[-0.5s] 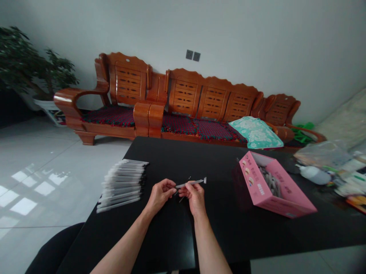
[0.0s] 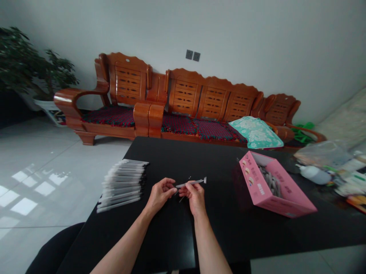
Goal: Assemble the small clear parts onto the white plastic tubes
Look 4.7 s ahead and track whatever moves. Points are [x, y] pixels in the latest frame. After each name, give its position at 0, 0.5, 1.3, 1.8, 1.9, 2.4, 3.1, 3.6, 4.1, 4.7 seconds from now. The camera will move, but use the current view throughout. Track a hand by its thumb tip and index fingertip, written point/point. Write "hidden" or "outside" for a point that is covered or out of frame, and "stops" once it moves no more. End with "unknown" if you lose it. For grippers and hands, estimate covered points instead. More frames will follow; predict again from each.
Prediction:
white plastic pen tube: [189, 183] [189, 183] [190, 183] [191, 184] [191, 184] [197, 183] [217, 190] [216, 188] [193, 181] [178, 187]
small clear plastic cap: [205, 180] [205, 180] [205, 180] [205, 180] [205, 180] [205, 180] [205, 180] [192, 178] [178, 174] [170, 177]
left hand: [177, 188]/[175, 186] [176, 186]/[175, 190] [177, 189]/[175, 192] [162, 194]/[162, 195] [161, 204]/[162, 203] [165, 197]/[170, 196] [206, 183]/[205, 179] [205, 180]/[205, 183] [174, 172]/[175, 176] [169, 174]/[171, 177]
right hand: [187, 183]/[187, 183] [186, 183]/[187, 183] [186, 183]/[187, 184] [189, 182]/[190, 183] [189, 182]/[190, 183] [195, 182]/[195, 183] [217, 186]/[212, 188] [216, 186]/[212, 184] [194, 184]/[193, 175] [180, 190]/[176, 183]

